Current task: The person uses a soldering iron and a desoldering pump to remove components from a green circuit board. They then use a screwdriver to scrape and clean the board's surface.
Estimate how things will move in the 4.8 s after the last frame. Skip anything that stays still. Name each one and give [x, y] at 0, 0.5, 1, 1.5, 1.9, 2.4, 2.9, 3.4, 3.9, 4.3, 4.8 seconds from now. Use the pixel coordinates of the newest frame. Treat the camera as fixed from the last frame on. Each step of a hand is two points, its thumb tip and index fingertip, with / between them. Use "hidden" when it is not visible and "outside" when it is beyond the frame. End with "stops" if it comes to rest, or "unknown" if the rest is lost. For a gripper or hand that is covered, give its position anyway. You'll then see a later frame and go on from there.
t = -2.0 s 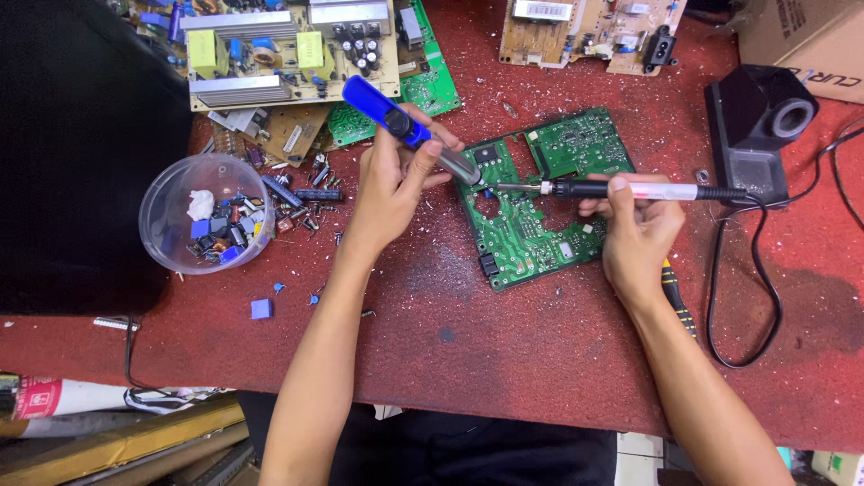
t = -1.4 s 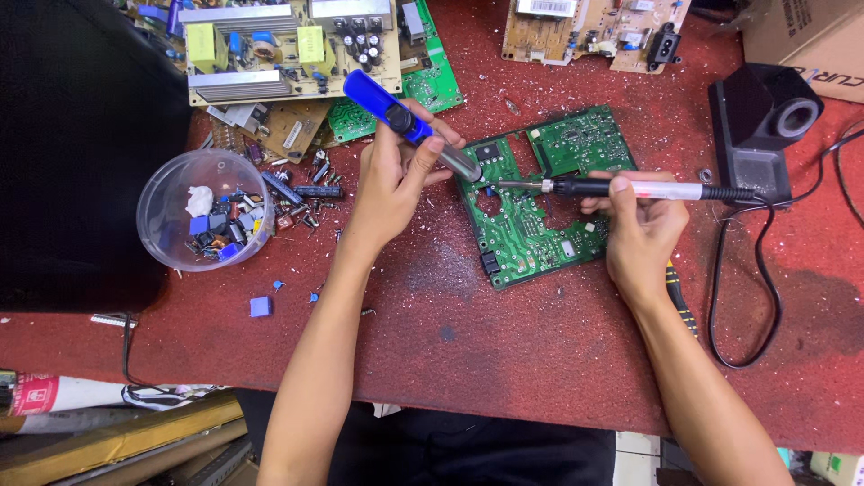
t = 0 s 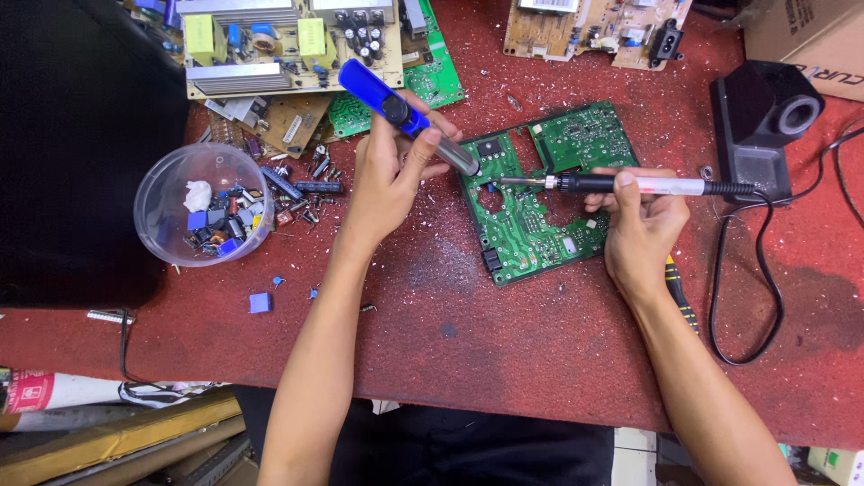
soldering iron with white and black handle: [617, 184] [620, 184] [611, 189] [620, 161] [621, 164] [619, 164] [601, 160] [595, 135] [609, 159] [614, 162] [617, 173]
right hand: [624, 171]/[627, 169] [614, 170]/[620, 173] [602, 170]/[609, 177] [633, 141]/[634, 149] [636, 145]/[639, 154] [633, 145]/[635, 157] [582, 144]/[603, 152] [566, 135]/[585, 131] [591, 151]/[603, 147] [617, 147]/[615, 151] [629, 155]/[627, 158]

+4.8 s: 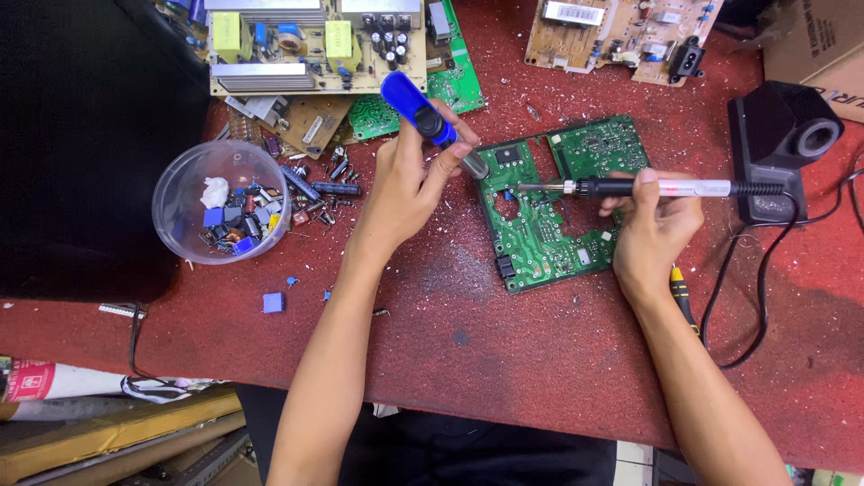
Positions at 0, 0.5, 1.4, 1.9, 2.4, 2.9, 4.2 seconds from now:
blue desoldering pump: [436, 127] [437, 128] [440, 130] [434, 128] [429, 127] [441, 133] [468, 148]
soldering iron with white and black handle: [636, 188] [636, 189] [635, 181] [626, 162] [623, 142] [635, 204] [640, 198]
left hand: [466, 146]/[453, 120] [465, 144]/[452, 120] [467, 148]/[453, 122] [461, 144]/[457, 122] [459, 145]/[448, 121] [471, 149]/[458, 124] [499, 161]/[493, 139]
right hand: [650, 171]/[646, 174] [650, 171]/[648, 177] [628, 160]/[625, 174] [606, 150]/[592, 150] [582, 143]/[597, 136] [620, 192]/[632, 190] [648, 183]/[648, 184]

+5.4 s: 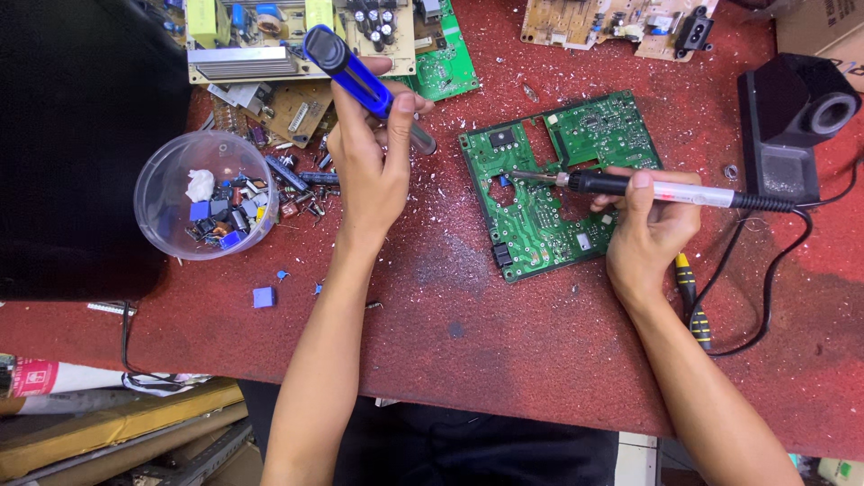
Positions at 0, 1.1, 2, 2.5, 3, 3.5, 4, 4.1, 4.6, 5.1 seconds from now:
blue desoldering pump: [370, 92] [351, 98] [370, 123] [368, 101] [380, 88] [421, 103] [437, 109] [438, 109] [423, 104] [421, 103]
soldering iron with white and black handle: [639, 189] [606, 252] [613, 206] [610, 148] [631, 187] [627, 196] [650, 183] [649, 183] [634, 187] [624, 209]
left hand: [404, 95]/[386, 70] [370, 89]/[360, 70] [345, 89]/[343, 92] [367, 95]/[347, 81] [401, 98]/[364, 53] [445, 120]/[414, 78] [457, 127]/[427, 82] [460, 131]/[431, 84] [449, 123]/[414, 78] [447, 124]/[411, 79]
right hand: [646, 174]/[645, 179] [587, 246]/[591, 235] [582, 196]/[586, 196] [588, 135]/[583, 145] [619, 171]/[620, 176] [609, 175]/[609, 184] [655, 163]/[645, 166] [653, 163]/[644, 168] [630, 170]/[625, 175] [605, 184]/[607, 193]

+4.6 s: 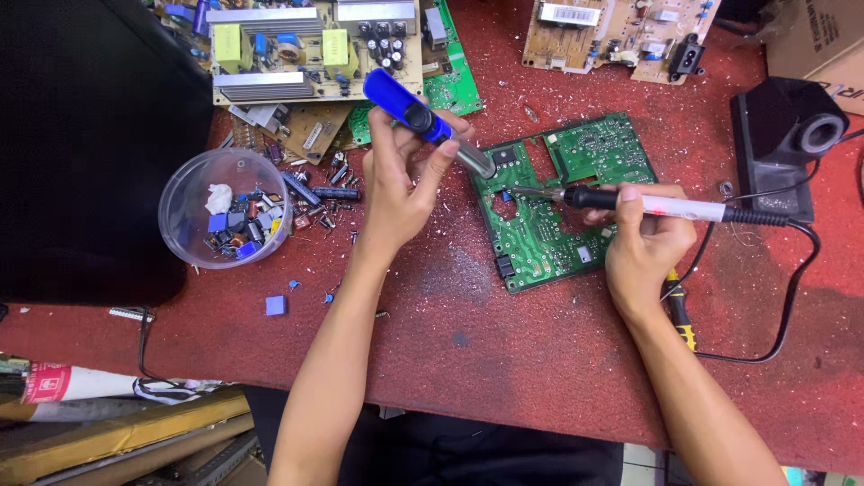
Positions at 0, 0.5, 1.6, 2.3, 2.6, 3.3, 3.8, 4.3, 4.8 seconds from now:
blue desoldering pump: [431, 126] [429, 125] [433, 127] [432, 126] [430, 124] [429, 124] [443, 133] [457, 141] [454, 143]
soldering iron with white and black handle: [630, 203] [621, 223] [637, 208] [635, 206] [628, 215] [625, 216] [643, 203] [646, 201] [657, 200]
left hand: [454, 143]/[422, 102] [452, 144]/[420, 103] [456, 144]/[428, 106] [457, 143]/[428, 108] [452, 141]/[424, 106] [450, 139]/[420, 106] [467, 148]/[438, 110] [479, 161]/[455, 121] [483, 160]/[457, 129]
right hand: [626, 187]/[621, 191] [602, 200]/[605, 208] [639, 190]/[631, 194] [636, 188]/[628, 190] [607, 193]/[607, 204] [603, 198]/[601, 209] [645, 186]/[634, 193] [651, 183]/[644, 188] [660, 181]/[653, 187]

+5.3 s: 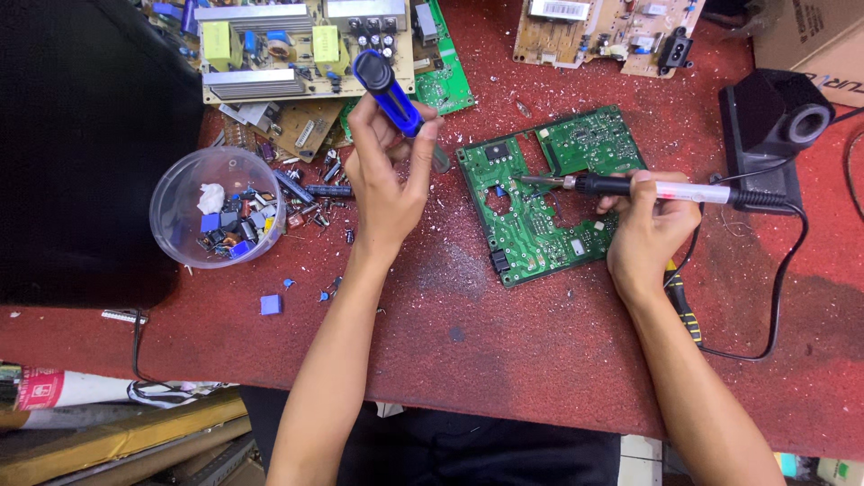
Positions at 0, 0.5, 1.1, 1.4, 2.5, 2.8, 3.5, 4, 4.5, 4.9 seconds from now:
blue desoldering pump: [400, 111] [370, 125] [368, 147] [413, 136] [399, 131] [436, 144] stops
soldering iron with white and black handle: [643, 189] [637, 184] [641, 183] [640, 176] [645, 176] [632, 190] [642, 169] [640, 179] [643, 181] [627, 202]
left hand: [429, 125]/[391, 89] [342, 108]/[384, 107] [308, 100]/[358, 121] [402, 118]/[363, 118] [417, 136]/[384, 106] [457, 152]/[431, 125] [456, 158]/[434, 130] [452, 152]/[431, 125] stops
right hand: [643, 170]/[635, 177] [630, 165]/[625, 174] [629, 171]/[624, 171] [614, 169]/[638, 156] [623, 163]/[638, 161] [612, 172]/[628, 180] [628, 156]/[635, 159] [635, 161]/[633, 169] [638, 161]/[637, 168] [600, 181]/[611, 191]

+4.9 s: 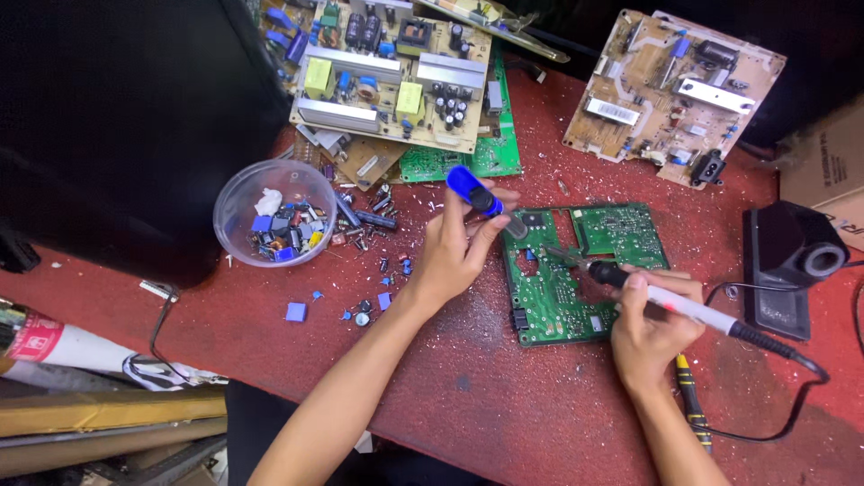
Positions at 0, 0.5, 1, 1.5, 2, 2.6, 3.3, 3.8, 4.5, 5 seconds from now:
soldering iron with white and black handle: [652, 293] [652, 270] [667, 266] [670, 276] [671, 267] [669, 268] [662, 277] [671, 266] stops
right hand: [630, 268]/[638, 279] [632, 254]/[641, 259] [663, 249]/[660, 260] [651, 258]/[657, 265] [665, 250]/[662, 254] [660, 252]/[659, 256] [638, 258]/[652, 264] [649, 248]/[659, 251] [664, 247]/[661, 251] [647, 249]/[654, 250]

